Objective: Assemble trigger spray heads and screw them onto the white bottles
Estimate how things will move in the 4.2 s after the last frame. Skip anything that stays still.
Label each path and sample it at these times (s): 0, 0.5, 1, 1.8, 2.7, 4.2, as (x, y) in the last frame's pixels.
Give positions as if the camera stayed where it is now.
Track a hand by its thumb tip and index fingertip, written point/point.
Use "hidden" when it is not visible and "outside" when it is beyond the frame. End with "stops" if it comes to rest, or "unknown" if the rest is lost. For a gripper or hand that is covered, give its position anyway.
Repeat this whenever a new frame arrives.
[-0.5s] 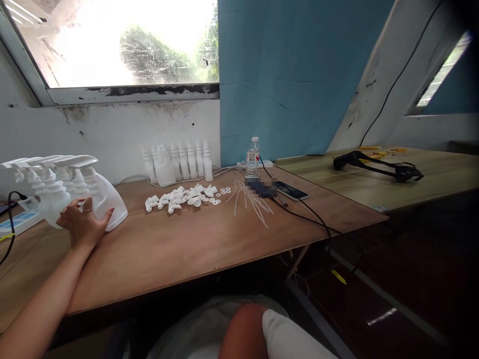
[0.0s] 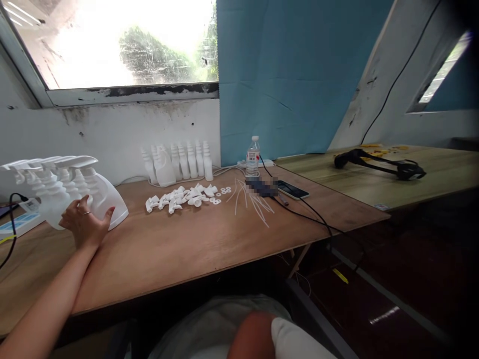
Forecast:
white trigger spray head: hidden (174, 208) (193, 203) (203, 209) (204, 212) (206, 213)
thin white dip tube: hidden hidden hidden hidden (235, 191) (231, 202)
small white ring gasket: hidden (223, 191) (215, 199) (205, 198) hidden hidden
left hand: (112, 209)/(88, 195) (175, 211)/(178, 202) (192, 208)/(198, 201) (198, 211)/(202, 204) (200, 214)/(200, 210) (199, 219)/(202, 210)

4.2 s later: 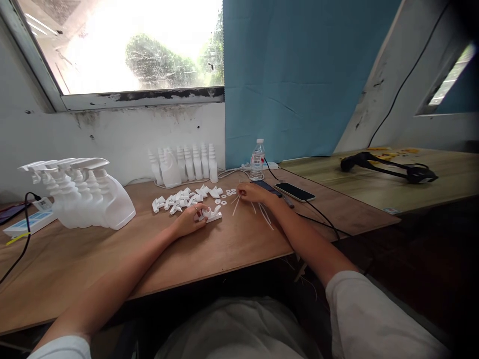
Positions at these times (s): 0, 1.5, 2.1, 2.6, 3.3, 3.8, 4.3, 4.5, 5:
white trigger spray head: (213, 214) (212, 214) (212, 213) (212, 213) (225, 178) (234, 172) (242, 167) (250, 163) (247, 166)
thin white dip tube: (237, 203) (218, 176) (207, 186) (204, 181) (204, 145) (207, 144) (210, 152) (215, 156) (214, 163)
left hand: (205, 220)/(209, 211) (208, 221)/(210, 208) (211, 219)/(213, 212) (210, 217)/(211, 210) (185, 177)/(183, 174) unknown
right hand: (244, 195)/(241, 195) (214, 193)/(213, 192) (208, 204)/(212, 206) (207, 204)/(206, 203) (227, 178)/(232, 180) (236, 171)/(241, 172) (245, 163)/(249, 166) (252, 158)/(256, 161) (249, 161)/(253, 163)

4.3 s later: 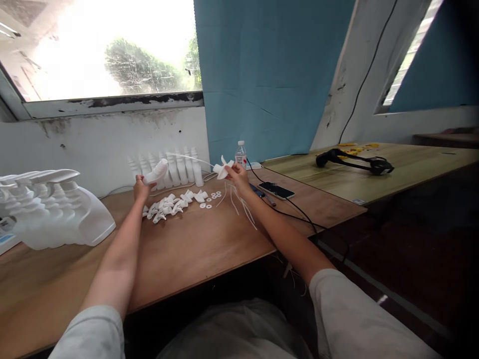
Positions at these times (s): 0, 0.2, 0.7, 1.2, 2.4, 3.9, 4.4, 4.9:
white plastic bottle: (155, 174) (150, 178) (150, 178) (181, 190) (175, 212) (176, 214) (178, 213) (187, 213)
white trigger spray head: (223, 170) (230, 165) (226, 168) (207, 144) (183, 160) (183, 164) stops
thin white dip tube: (189, 157) (195, 160) (194, 167) hidden hidden hidden hidden hidden
left hand: (154, 184)/(144, 177) (148, 185)/(138, 179) (148, 186)/(139, 179) (185, 197)/(178, 186) (181, 156)/(180, 158) (182, 159)/(179, 164) (179, 158)/(180, 159) (198, 219)/(198, 208)
right hand: (225, 165)/(230, 168) (231, 161)/(236, 163) (228, 164)/(233, 165) (207, 151)/(210, 146) (186, 172)/(183, 173) (179, 174)/(179, 172) (181, 175)/(181, 176) (185, 186)/(182, 181)

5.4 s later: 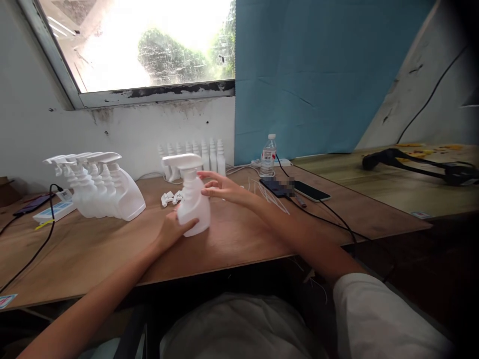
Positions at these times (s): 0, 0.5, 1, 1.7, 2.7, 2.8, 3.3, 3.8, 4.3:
white plastic bottle: (193, 209) (136, 201) (131, 198) stops
white trigger spray head: (185, 164) (118, 161) (109, 159) stops
white trigger spray head: hidden hidden hidden (166, 199) (185, 195) (197, 201) (206, 212) stops
small white ring gasket: hidden hidden hidden (224, 199) (222, 190) (218, 192) (209, 207) hidden hidden
left hand: (196, 219)/(187, 211) (143, 208)/(128, 205) (141, 207)/(117, 197) (159, 217)/(153, 210) (191, 197)/(186, 191) (202, 205)/(196, 195) (210, 215)/(206, 207) (207, 215)/(206, 212) (208, 215)/(206, 206)
right hand: (204, 192)/(197, 177) (227, 233)/(221, 218) (227, 246)/(215, 232) (227, 224)/(224, 225) (222, 192)/(221, 192) (218, 194)/(217, 194) (215, 209)/(209, 211) (213, 211)/(209, 212) (212, 213)/(202, 209)

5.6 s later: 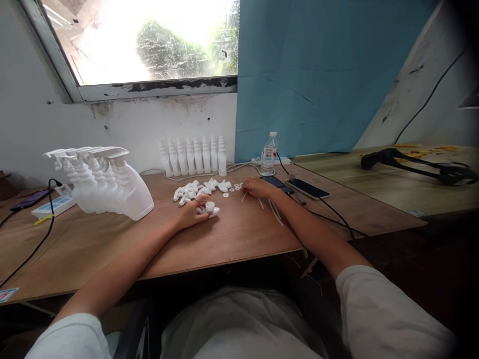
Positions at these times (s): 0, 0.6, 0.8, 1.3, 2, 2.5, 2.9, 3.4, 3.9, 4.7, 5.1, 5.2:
white plastic bottle: (222, 160) (222, 160) (222, 160) (222, 160) (222, 160) (222, 160) (222, 160) (222, 160) (222, 160) (222, 160) (230, 168) (230, 169)
thin white dip tube: (245, 193) (236, 169) (232, 172) (233, 175) (225, 175) (221, 182) (218, 186) (220, 179) (208, 173) (206, 166) stops
right hand: (250, 190)/(245, 193) (234, 172)/(235, 172) (229, 177)/(230, 177) (211, 199)/(212, 202) (213, 197)/(215, 202) (214, 200)/(217, 205) (213, 202)/(216, 207) (213, 201)/(216, 205) (210, 200)/(217, 203) (220, 173)/(220, 175) unknown

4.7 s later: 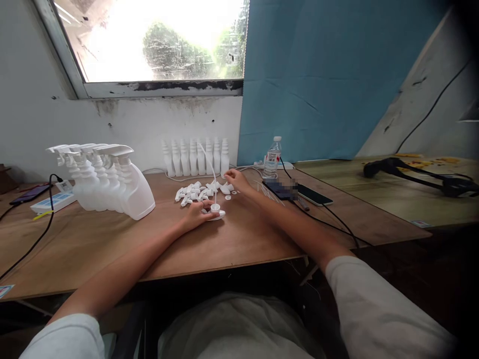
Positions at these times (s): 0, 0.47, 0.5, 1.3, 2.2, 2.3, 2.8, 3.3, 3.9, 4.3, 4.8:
white plastic bottle: (225, 160) (233, 169) (234, 170) (251, 190) (252, 191) (252, 190) (251, 191) (252, 190) (237, 188) (222, 192) (220, 196)
white trigger spray head: (215, 211) (215, 210) (215, 210) (157, 122) (150, 124) (150, 124) (154, 125) (148, 125) (209, 149) (211, 146) (215, 150)
thin white dip tube: (210, 168) (211, 169) (211, 169) (199, 138) (193, 140) (193, 140) (196, 141) (191, 140) hidden hidden hidden
left hand: (220, 215)/(217, 208) (220, 215)/(217, 208) (219, 215)/(217, 208) (165, 130)/(166, 116) (158, 134)/(160, 118) (158, 134)/(161, 118) (163, 134)/(163, 119) (156, 132)/(157, 119) (209, 160)/(220, 150) (213, 152)/(217, 140) (228, 162)/(233, 142)

